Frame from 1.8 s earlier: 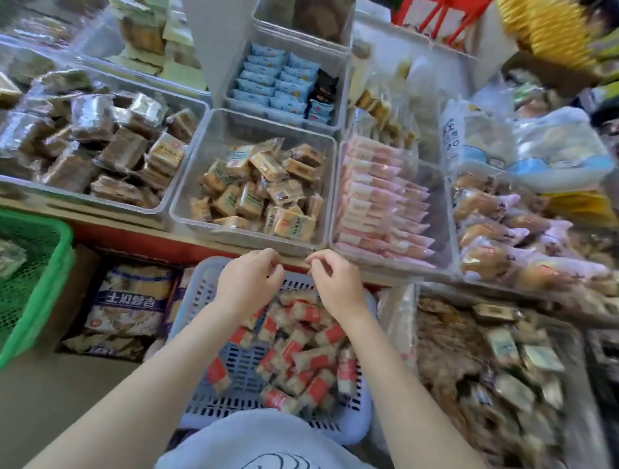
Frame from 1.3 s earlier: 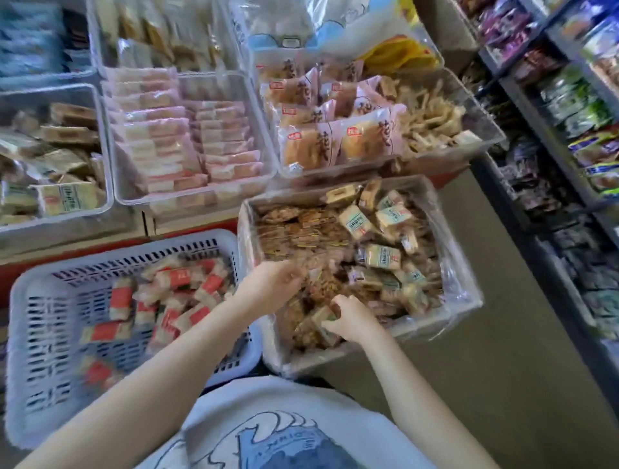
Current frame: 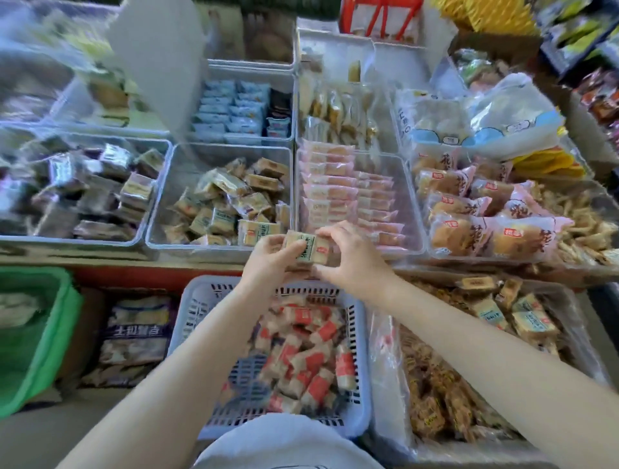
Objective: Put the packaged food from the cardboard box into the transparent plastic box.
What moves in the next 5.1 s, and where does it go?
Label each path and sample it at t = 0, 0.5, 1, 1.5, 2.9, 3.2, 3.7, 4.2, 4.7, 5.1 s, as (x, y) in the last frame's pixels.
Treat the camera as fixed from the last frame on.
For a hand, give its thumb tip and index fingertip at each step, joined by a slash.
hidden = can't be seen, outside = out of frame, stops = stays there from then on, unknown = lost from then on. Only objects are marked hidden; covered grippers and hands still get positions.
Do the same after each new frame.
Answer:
tan wrapped biscuit pack with green label: (308, 249) (186, 158) (183, 172) hidden hidden hidden hidden hidden hidden hidden
tan wrapped biscuit pack with green label: hidden hidden hidden hidden (411, 293) (240, 242) (190, 222) (216, 231) hidden hidden
tan wrapped biscuit pack with green label: hidden hidden hidden hidden (484, 372) (484, 372) (484, 372) (484, 372) (475, 368) (475, 346)
left hand: (305, 240)/(294, 240) (190, 236)/(175, 214) (189, 238)/(176, 215) (329, 267)/(328, 263) (400, 291)/(392, 293) (250, 251)/(241, 241) (233, 253)/(219, 220) (331, 284)/(329, 281) (448, 345)/(443, 345) (461, 338)/(456, 341)
right hand: (312, 267)/(317, 234) (193, 166)/(196, 156) (183, 188)/(184, 168) (371, 296)/(368, 302) (420, 288)/(404, 296) (288, 270)/(290, 238) (269, 269)/(267, 227) (383, 314)/(385, 301) (480, 388)/(487, 357) (490, 349)/(483, 338)

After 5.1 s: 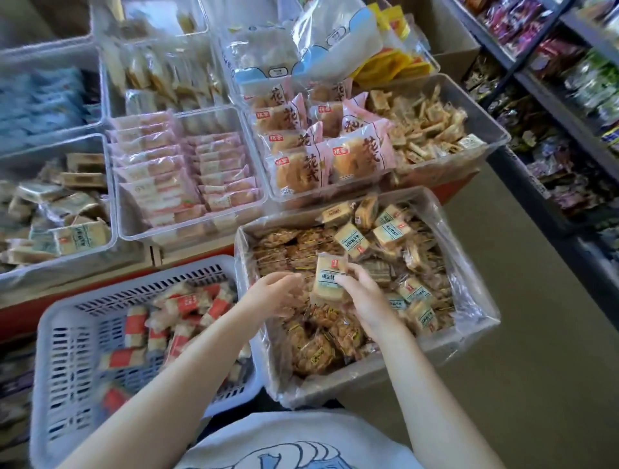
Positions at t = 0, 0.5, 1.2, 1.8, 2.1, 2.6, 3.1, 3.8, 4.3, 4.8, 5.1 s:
tan wrapped biscuit pack with green label: (330, 277) (125, 273) outside stops
tan wrapped biscuit pack with green label: (415, 291) (415, 291) (415, 291) (415, 291) (410, 290) (359, 280) (172, 240) outside stops
tan wrapped biscuit pack with green label: hidden hidden hidden hidden hidden hidden (391, 296) (391, 296) (391, 296) (387, 296) (335, 271)
left hand: (301, 275)/(305, 280) (117, 269)/(118, 268) (30, 253)/(12, 241) (246, 271)/(251, 276) (325, 289)/(327, 292) (345, 283)/(341, 274) (150, 248)/(164, 248) (22, 265)/outside (176, 268)/(185, 266) (314, 293)/(319, 298) (327, 273)/(331, 278)
right hand: (335, 276)/(331, 267) (150, 261)/(160, 239) (96, 274)/(98, 229) (308, 280)/(318, 259) (397, 312)/(430, 291) (370, 253)/(361, 263) (178, 213)/(177, 226) (99, 269)/(93, 224) (230, 277)/(235, 264) (381, 304)/(398, 290) (326, 282)/(348, 267)

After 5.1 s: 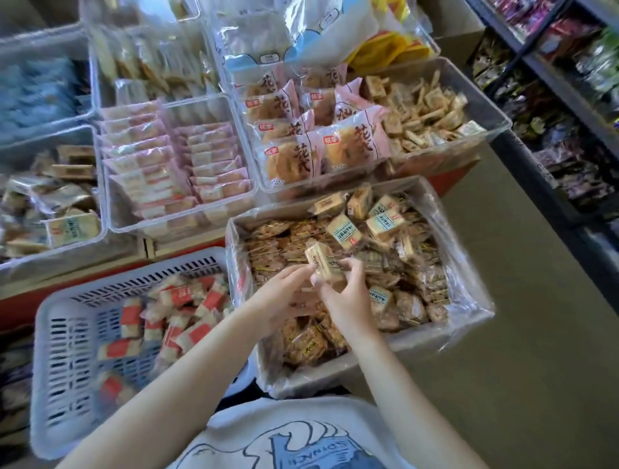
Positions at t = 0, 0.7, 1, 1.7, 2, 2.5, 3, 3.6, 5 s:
tan wrapped biscuit pack with green label: (324, 263) (43, 248) outside (24, 217) stops
tan wrapped biscuit pack with green label: (379, 301) (379, 301) (379, 301) (379, 301) (374, 295) (366, 285) (188, 260) outside hidden
left hand: (315, 266)/(321, 271) (33, 245)/(50, 251) outside (115, 249)/(127, 249) (256, 267)/(260, 272) (304, 281)/(311, 285) (190, 257)/(198, 260) outside (275, 285)/(277, 290)
right hand: (314, 275)/(337, 259) (79, 254)/(95, 225) (94, 265)/(88, 217) (152, 266)/(154, 246) (334, 287)/(345, 267) (359, 286)/(376, 274) (229, 234)/(226, 234) (75, 221)/(87, 193) (328, 296)/(360, 292)

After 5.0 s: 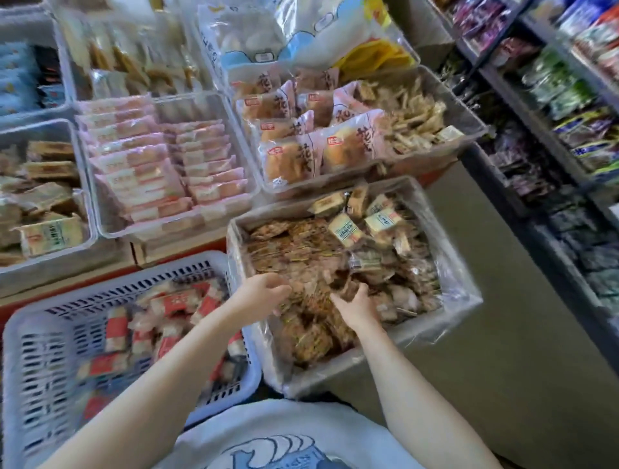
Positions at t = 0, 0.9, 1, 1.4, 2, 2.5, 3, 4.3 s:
tan wrapped biscuit pack with green label: (348, 289) (180, 278) (142, 279) (58, 155) (46, 157) (51, 157) stops
tan wrapped biscuit pack with green label: (383, 220) (383, 220) (383, 220) (383, 220) (383, 220) (383, 220) (374, 221) outside
left hand: (290, 284)/(291, 289) (142, 265)/(149, 263) (87, 260)/(92, 254) (11, 253)/outside (9, 254)/outside (248, 257)/(249, 256) (319, 264)/(322, 267) outside
right hand: (333, 293)/(360, 288) (169, 265)/(168, 276) (125, 277)/(136, 282) (24, 164)/(21, 140) (18, 187)/(29, 165) (325, 252)/(328, 240) (370, 248)/(385, 229) (86, 214)/(92, 199)

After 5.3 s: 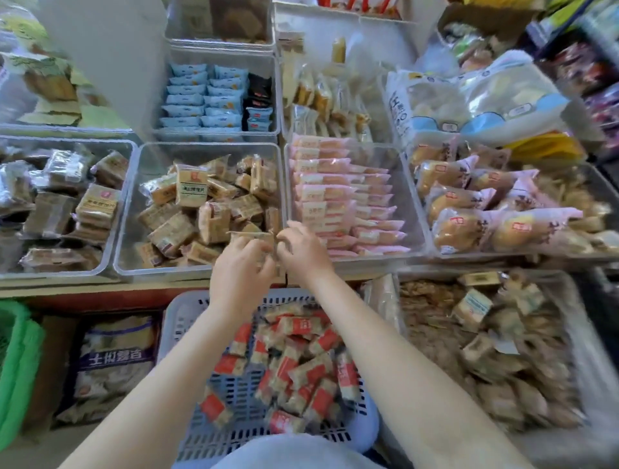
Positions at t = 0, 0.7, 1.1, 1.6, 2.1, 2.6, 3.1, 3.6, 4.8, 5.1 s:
tan wrapped biscuit pack with green label: (479, 347) (533, 367) (502, 361) (316, 273) (260, 206) stops
tan wrapped biscuit pack with green label: (473, 308) (473, 308) (473, 308) (473, 308) (473, 308) (474, 318) (453, 320) (301, 257) (232, 207) (232, 207)
left hand: (268, 255)/(267, 249) (452, 354)/(452, 358) (484, 360)/(484, 340) (313, 283)/(314, 291) (289, 277)/(293, 277) (416, 321)/(427, 325) (461, 317)/(449, 311) (266, 258)/(255, 248) (377, 311)/(377, 310) (471, 361)/(475, 367)
right hand: (282, 243)/(278, 243) (499, 361)/(501, 362) (494, 340)/(461, 341) (356, 265)/(336, 276) (361, 305)/(351, 312) (470, 335)/(488, 324) (464, 348)/(473, 310) (309, 284)/(315, 251) (438, 331)/(427, 332) (522, 393)/(522, 371)

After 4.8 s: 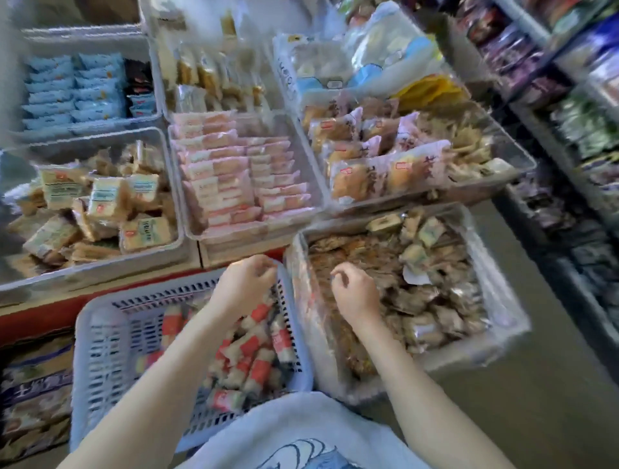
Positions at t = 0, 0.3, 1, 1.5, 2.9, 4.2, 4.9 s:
tan wrapped biscuit pack with green label: hidden (418, 304) (393, 281) (240, 229) (55, 156) stops
tan wrapped biscuit pack with green label: (415, 256) (415, 256) (415, 256) (415, 256) hidden (384, 249) (165, 198)
left hand: (273, 267)/(276, 266) (370, 294)/(375, 298) (400, 266)/(407, 284) (225, 225)/(229, 215) (138, 233)/(102, 206) (391, 243)/(388, 248) (119, 254)/(90, 232)
right hand: (339, 274)/(333, 277) (431, 314)/(432, 296) (392, 303)/(416, 286) (256, 260)/(250, 230) (207, 234)/(201, 238) (405, 252)/(409, 249) (162, 198)/(173, 195)

